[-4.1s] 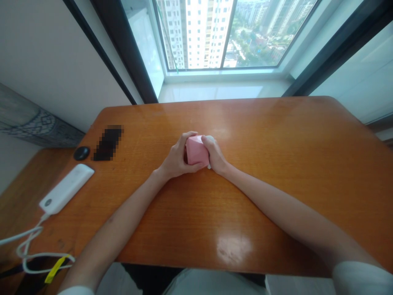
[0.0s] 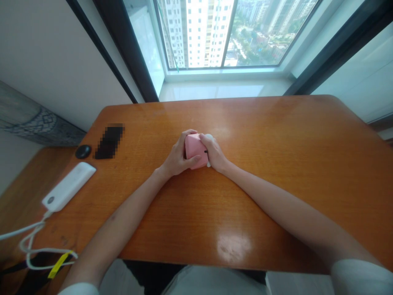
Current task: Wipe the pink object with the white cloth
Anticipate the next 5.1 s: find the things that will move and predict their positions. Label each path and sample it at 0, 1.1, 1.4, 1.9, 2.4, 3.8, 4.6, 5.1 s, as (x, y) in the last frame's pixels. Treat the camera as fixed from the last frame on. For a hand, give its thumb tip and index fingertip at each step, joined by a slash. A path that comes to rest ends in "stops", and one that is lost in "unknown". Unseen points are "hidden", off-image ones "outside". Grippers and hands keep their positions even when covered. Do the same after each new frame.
white cloth: (209, 138) (210, 162) (210, 162) (211, 137) (210, 136) (211, 136) (210, 163) (211, 137)
left hand: (201, 160)/(195, 134) (199, 170)/(199, 144) (200, 170)/(199, 142) (203, 167)/(196, 133) (199, 179)/(201, 140) (203, 175)/(201, 136) (204, 157)/(197, 133) (204, 169)/(201, 136)

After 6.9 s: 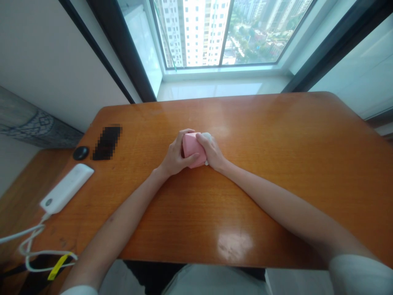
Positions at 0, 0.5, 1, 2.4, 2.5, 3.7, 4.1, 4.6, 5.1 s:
left hand: (199, 156)/(193, 134) (199, 174)/(198, 139) (200, 159)/(194, 132) (199, 175)/(198, 138) (199, 173)/(199, 139) stops

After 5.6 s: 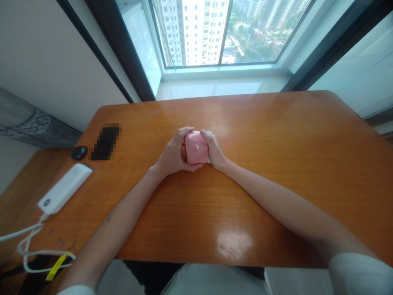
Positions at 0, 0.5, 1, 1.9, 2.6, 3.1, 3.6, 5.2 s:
left hand: (202, 166)/(193, 130) (200, 174)/(196, 134) (203, 162)/(193, 132) (201, 167)/(193, 128) (203, 169)/(193, 127) (201, 165)/(194, 132) (201, 169)/(197, 134) (202, 169)/(195, 133)

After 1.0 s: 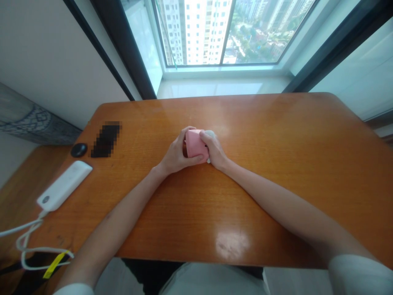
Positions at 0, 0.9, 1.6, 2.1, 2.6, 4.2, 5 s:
white cloth: (211, 134) (210, 136) (211, 135) (210, 136) hidden (212, 135) (210, 159)
left hand: (205, 161)/(195, 131) (202, 166)/(195, 127) (204, 168)/(195, 126) (203, 164)/(196, 131) (202, 168)/(199, 133) stops

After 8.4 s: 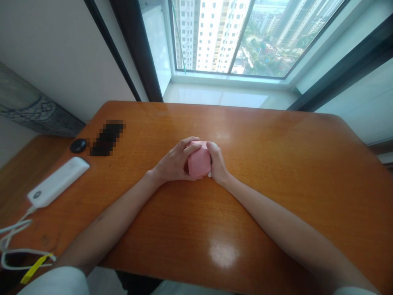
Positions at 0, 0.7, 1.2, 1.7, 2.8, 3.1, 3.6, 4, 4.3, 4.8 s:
white cloth: (213, 147) (211, 173) (211, 173) (214, 148) stops
left hand: (201, 180)/(200, 146) (202, 180)/(201, 146) (202, 179)/(203, 144) (201, 182)/(196, 136) (194, 170)/(203, 145) (188, 165)/(201, 151) (192, 167)/(204, 153) stops
right hand: (206, 140)/(203, 158) (210, 140)/(200, 156) (209, 137)/(204, 154) (203, 142)/(204, 157) (200, 145)/(199, 157) stops

